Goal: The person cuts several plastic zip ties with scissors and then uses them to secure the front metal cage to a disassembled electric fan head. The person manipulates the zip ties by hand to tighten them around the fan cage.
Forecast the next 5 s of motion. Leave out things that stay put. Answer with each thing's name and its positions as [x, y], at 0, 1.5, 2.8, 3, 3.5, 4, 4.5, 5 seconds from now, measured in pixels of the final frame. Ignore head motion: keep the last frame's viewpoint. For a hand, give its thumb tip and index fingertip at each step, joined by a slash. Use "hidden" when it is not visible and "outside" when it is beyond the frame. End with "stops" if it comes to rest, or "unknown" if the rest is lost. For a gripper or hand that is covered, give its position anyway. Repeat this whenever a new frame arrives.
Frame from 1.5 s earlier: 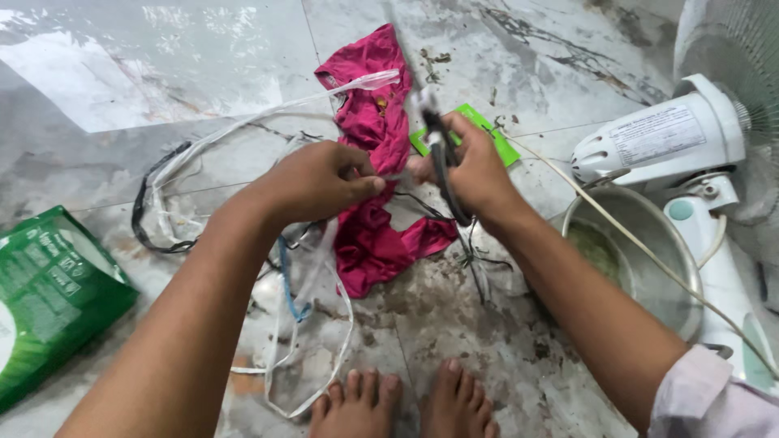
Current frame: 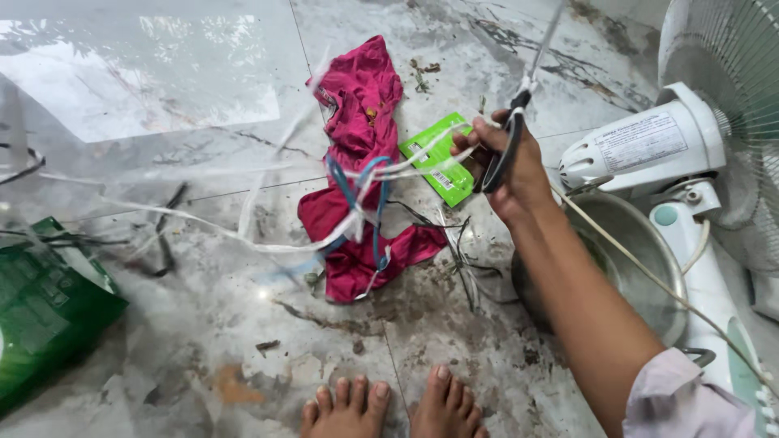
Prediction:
black and white scissors: [521, 102] [522, 90] [417, 242] [382, 282] [364, 243] [365, 233] [374, 222] [368, 220]
tangle of white, blue and black ties: [347, 219] [115, 197] [153, 225] [151, 233] [127, 197] [94, 205] [102, 200] [116, 206]
left hand: [100, 106]/[51, 70] [149, 76]/[103, 41] [242, 186]/[260, 191] [234, 201]/[259, 185] [229, 208]/[260, 196] [244, 207]/[272, 198] [254, 214]/[275, 199] [316, 209]/[306, 173]
right hand: [479, 124]/[491, 118] [489, 130]/[495, 114] [450, 241]/[394, 262] [416, 276]/[362, 304] [392, 247]/[337, 266] [387, 244]/[340, 260] [401, 234]/[347, 247] [395, 236]/[348, 243]

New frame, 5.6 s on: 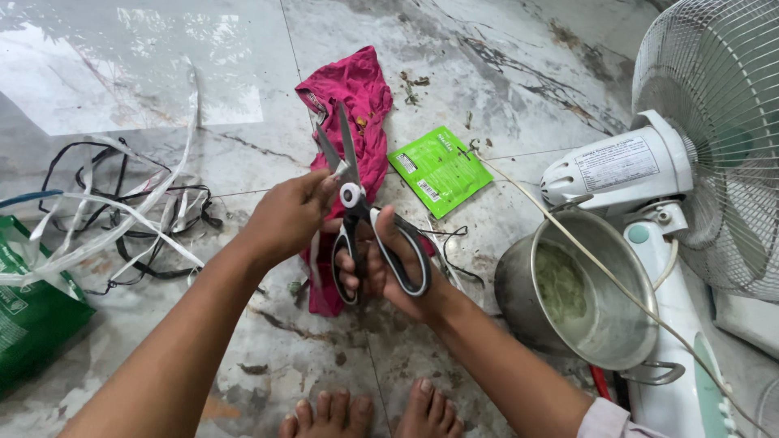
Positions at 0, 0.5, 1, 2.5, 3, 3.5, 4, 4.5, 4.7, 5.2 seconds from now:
black and white scissors: [353, 201] [363, 197] [443, 124] [462, 125] [524, 102] [419, 204] [355, 199] [358, 197] [357, 194] [361, 181]
tangle of white, blue and black ties: [97, 225] [92, 227] [102, 229] [99, 217] [100, 215] [106, 211] [117, 214] [128, 216] [124, 209] [163, 222]
left hand: [334, 182]/[340, 188] [338, 177]/[337, 180] [302, 174]/[305, 188] [381, 166]/[395, 170] [358, 175]/[360, 189] [279, 143]/[289, 163] [310, 175]/[322, 182] [322, 170]/[326, 184] [324, 159]/[321, 158] [332, 155]/[338, 168]
right hand: [392, 209]/[329, 231] [414, 206]/[338, 217] [442, 154]/[412, 149] [435, 155]/[447, 147] [479, 131]/[506, 116] [445, 208]/[426, 224] [373, 214]/[348, 225] [376, 220]/[354, 223] [386, 210]/[351, 221] [407, 188]/[346, 211]

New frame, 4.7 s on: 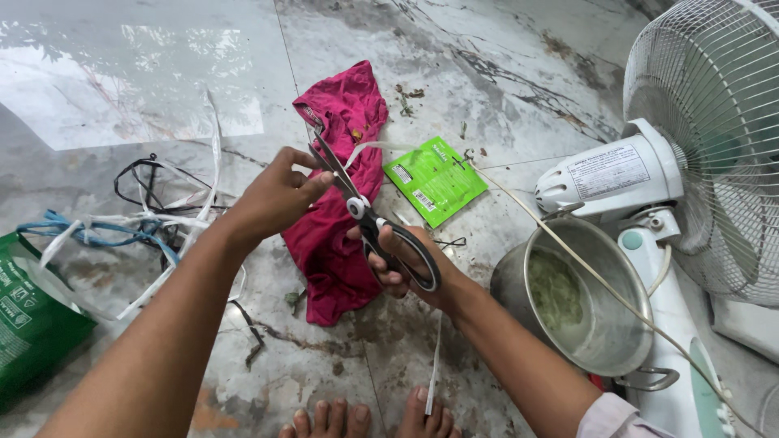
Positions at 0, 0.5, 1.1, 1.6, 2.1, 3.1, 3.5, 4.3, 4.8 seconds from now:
black and white scissors: [362, 212] [342, 197] [357, 204] [396, 214] [446, 192] [493, 146] [507, 141] [466, 234] [398, 252]
tangle of white, blue and black ties: [134, 227] [163, 239] [185, 257] [206, 272] [190, 297] [218, 296] [222, 303] [251, 272] [243, 286]
left hand: [329, 178]/[326, 176] [336, 173]/[342, 186] [356, 162]/[360, 182] [368, 163]/[371, 182] [341, 188]/[348, 200] [389, 199]/[359, 145] [396, 206]/[366, 158] [268, 179]/[281, 197] [304, 178]/[309, 201]
right hand: [390, 227]/[355, 238] [410, 206]/[350, 229] [419, 197]/[361, 215] [443, 192]/[374, 214] [385, 199]/[382, 174] [416, 175]/[431, 156] [421, 168]/[440, 154] [446, 219]/[438, 239] [392, 249]/[397, 275]

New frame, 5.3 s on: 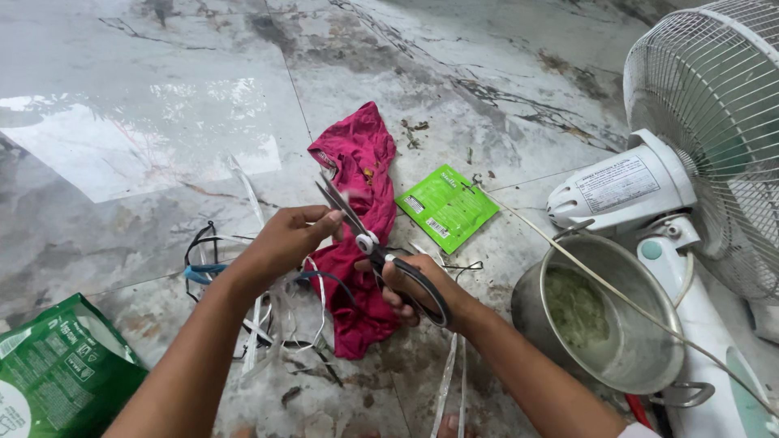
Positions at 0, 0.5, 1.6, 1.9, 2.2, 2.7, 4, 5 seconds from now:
black and white scissors: [370, 247] [434, 205] [432, 191] stops
tangle of white, blue and black ties: [270, 298] [244, 286] [217, 313] [217, 313] [217, 313] [217, 313] [217, 313] hidden
bunch of short white and black ties: [460, 338] [460, 338] [435, 309] [439, 278] [422, 256] [424, 254] outside outside
left hand: [338, 216]/[339, 238] [224, 207]/[214, 204] [332, 223]/[326, 240] [379, 256]/[388, 252] [396, 242]/[405, 247] [420, 225]/[422, 236] [676, 270]/[660, 255] outside
right hand: [386, 263]/[362, 270] [422, 231]/[429, 230] [433, 303]/[457, 290] [443, 260]/[455, 260] [424, 229]/[438, 242] [414, 206]/[416, 223] [684, 259]/[658, 260] outside

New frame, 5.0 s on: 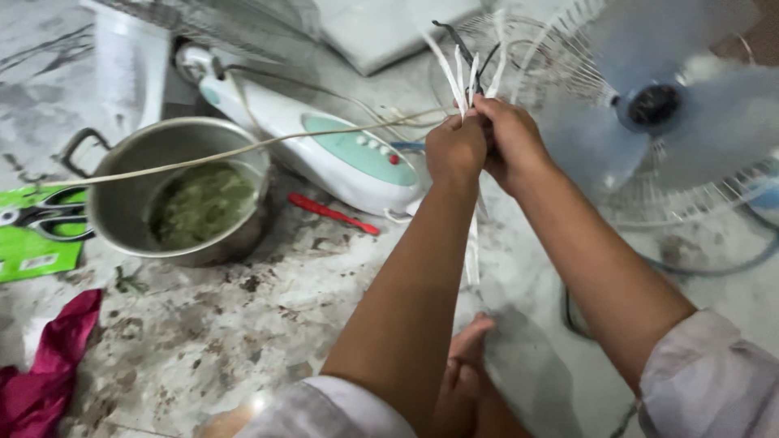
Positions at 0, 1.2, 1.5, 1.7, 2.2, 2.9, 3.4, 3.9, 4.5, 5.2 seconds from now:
bunch of short white and black ties: [471, 116] [730, 169] [740, 192] [753, 217] outside [736, 315] [712, 289] [707, 298] [705, 315] [705, 315]
fan head with blue blades and rear cage: [652, 107] [652, 107] [652, 107] [652, 107] [652, 107] [652, 107] [652, 107] [652, 107] [652, 107] [667, 132]
gray-green scrub pad: hidden [710, 291] [710, 291] [710, 291] [710, 291] [710, 291] [667, 274] [601, 365] [563, 353] [563, 353]
left hand: [473, 109]/[483, 122] [684, 185]/[673, 190] [723, 229]/[684, 208] [738, 252]/[693, 220] outside/[715, 255] [724, 302]/[680, 261] [655, 313]/[645, 277] [594, 331]/[578, 323] [618, 164]/[610, 166] [534, 190]/[505, 160]
right hand: [482, 96]/[467, 105] [700, 170]/[682, 171] [723, 195]/[703, 198] [733, 220]/[717, 219] [770, 287]/[763, 281] [724, 316]/[737, 298] [701, 288]/[718, 272] [683, 275]/[684, 268] [688, 258]/[692, 247] [686, 235]/[738, 230]

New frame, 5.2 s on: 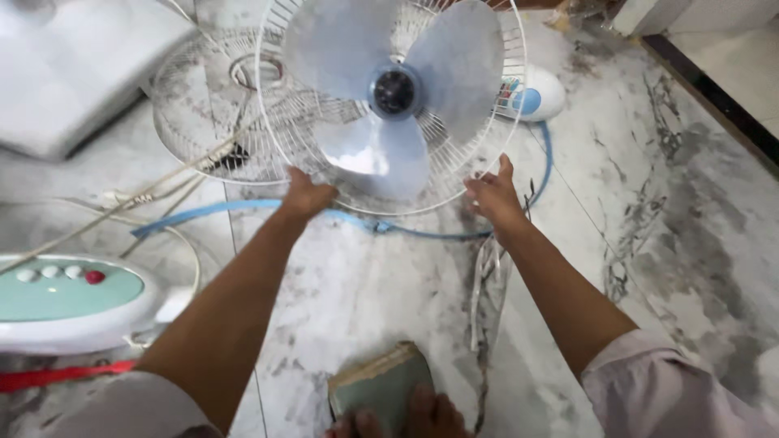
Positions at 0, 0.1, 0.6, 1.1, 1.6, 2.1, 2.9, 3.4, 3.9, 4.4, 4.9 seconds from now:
fan head with blue blades and rear cage: [394, 92] [401, 85] [446, 77] [508, 92] stops
front wire fan cage: [237, 100] [237, 100] [237, 100] [254, 91] [253, 98] [216, 133] [174, 190] [216, 223] [291, 219] [422, 130] [466, 102]
beige power cord: [97, 219] [97, 219] [97, 219] [97, 219] [97, 219] [97, 219] [97, 219] [127, 176] [113, 197] [99, 219] [83, 243]
left hand: [331, 187]/[291, 166] [338, 191]/[298, 165] [308, 169]/[301, 154] [274, 167]/[279, 171] [257, 153]/[259, 149] [168, 171]/[194, 178] [256, 183]/[184, 178] [253, 125]/[244, 123] [219, 82]/[200, 67] [287, 36]/[287, 56] [337, 136]/[328, 125]
right hand: [466, 180]/[503, 154] [464, 181]/[500, 157] [458, 196]/[485, 174] [464, 202]/[474, 188] [450, 216]/[452, 206] [437, 204]/[435, 195] [312, 196]/[311, 185] [337, 206]/[329, 197] [444, 194]/[428, 183] [544, 179]/[537, 167] [571, 170]/[572, 177]

